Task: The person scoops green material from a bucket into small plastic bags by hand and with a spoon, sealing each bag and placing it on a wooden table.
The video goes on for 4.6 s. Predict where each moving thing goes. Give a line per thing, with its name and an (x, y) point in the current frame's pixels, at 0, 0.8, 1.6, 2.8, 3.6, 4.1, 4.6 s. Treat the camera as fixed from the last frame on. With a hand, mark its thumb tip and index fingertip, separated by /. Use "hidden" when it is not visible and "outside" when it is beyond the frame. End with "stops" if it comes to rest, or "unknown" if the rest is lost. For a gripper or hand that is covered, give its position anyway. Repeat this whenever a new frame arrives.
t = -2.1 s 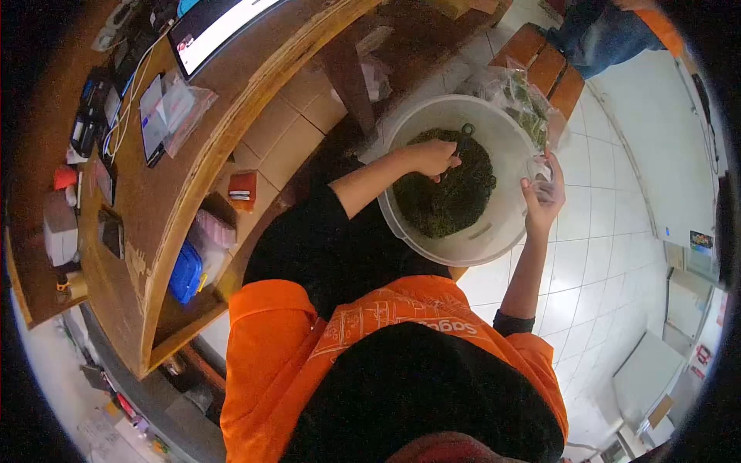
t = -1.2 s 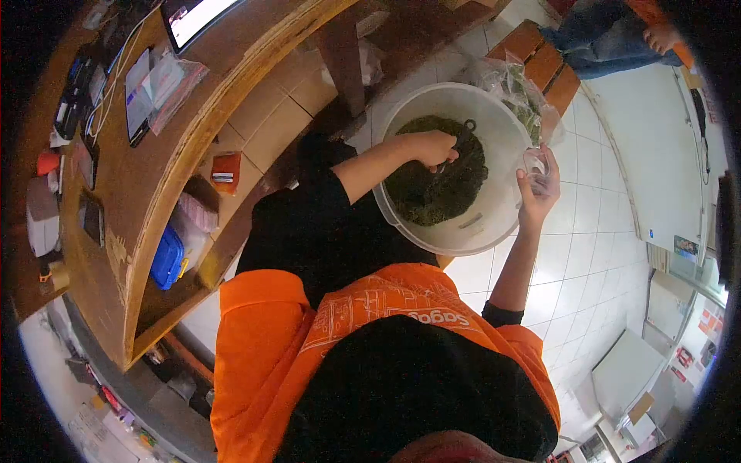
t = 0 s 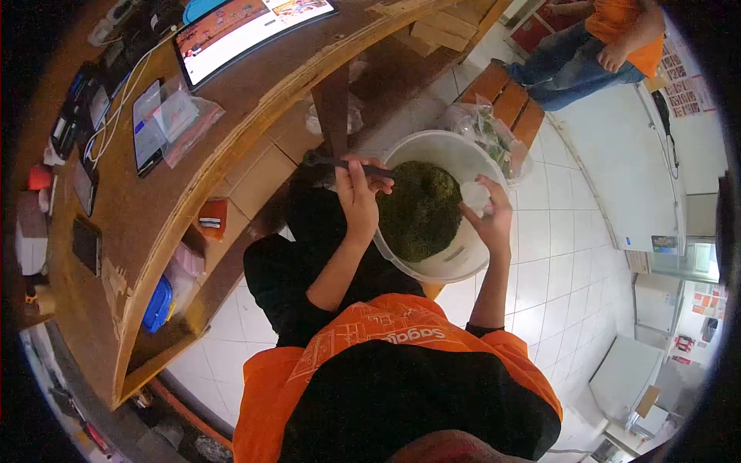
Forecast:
black long-handled spoon: (351, 167) (426, 190) hidden hidden hidden hidden hidden
small clear plastic bag: (475, 197) (467, 189) (438, 197) (510, 178) hidden hidden hidden
small clear plastic bag: hidden hidden hidden hidden (427, 203) (440, 201) (458, 201)
left hand: (354, 160)/(366, 162) (427, 198)/(434, 192) (427, 184)/(423, 168) (428, 188)/(410, 159) (430, 213)/(435, 199) (436, 203)/(434, 189) (434, 204)/(425, 193)
right hand: (468, 205)/(484, 177) (450, 196)/(472, 172) (453, 192)/(458, 185) (513, 179)/(515, 175) (425, 214)/(427, 175) (449, 205)/(457, 189) (454, 188)/(455, 189)

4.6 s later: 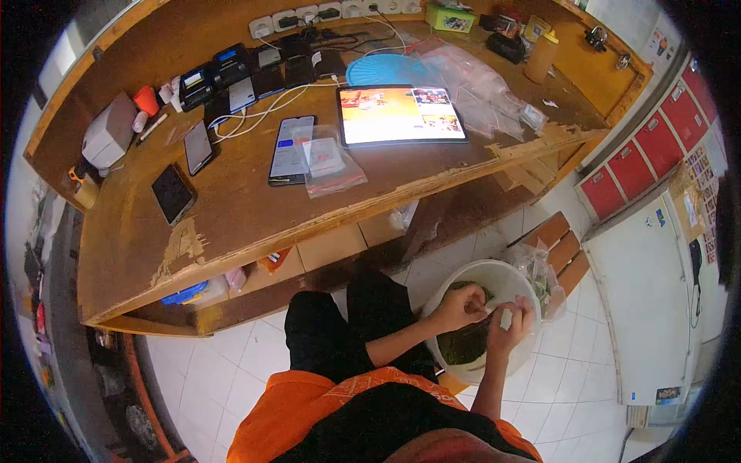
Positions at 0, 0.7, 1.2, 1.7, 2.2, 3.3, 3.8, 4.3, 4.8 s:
black long-handled spoon: hidden hidden hidden hidden hidden hidden (474, 326) (482, 292) (478, 320)
small clear plastic bag: (505, 317) (483, 311) (501, 303) (508, 318) (537, 320) (535, 321) (536, 320) (529, 316) (523, 314)
left hand: (486, 315)/(483, 305) (482, 311)/(480, 309) (492, 313)/(493, 303) (494, 312)/(505, 307) (474, 311)/(472, 311) (446, 341)/(446, 337) (478, 329)/(472, 328) (488, 298)/(482, 303) (481, 324)/(475, 325)
right hand: (505, 307)/(507, 307) (483, 318)/(484, 305) (505, 314)/(510, 309) (499, 328)/(516, 300) (525, 320)/(546, 310) (523, 320)/(543, 309) (523, 319)/(546, 307) (517, 317)/(537, 303) (511, 318)/(529, 302)

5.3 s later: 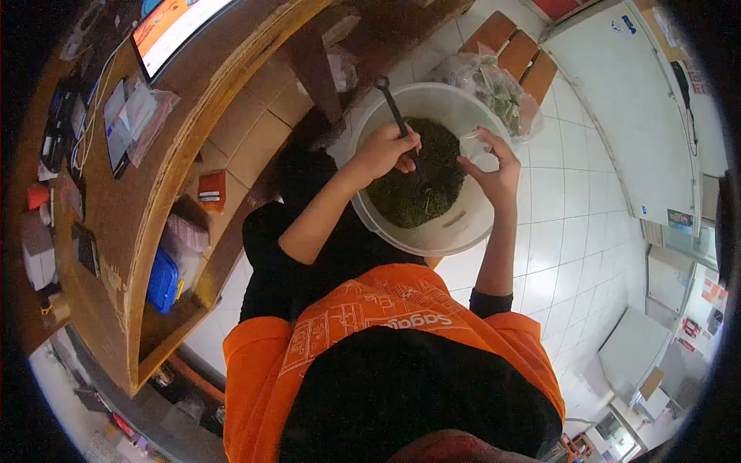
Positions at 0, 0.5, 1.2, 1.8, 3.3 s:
black long-handled spoon: (404, 132) (462, 187) hidden hidden hidden
small clear plastic bag: (476, 148) (477, 165) (437, 159) (428, 167) hidden
left hand: (417, 136)/(415, 144) (462, 182)/(461, 173) (431, 162)/(423, 127) (404, 158)/(380, 138) (298, 173)/(283, 158)
right hand: (463, 159)/(479, 132) (451, 172)/(466, 138) (440, 168)/(456, 142) (449, 159)/(449, 158) outside

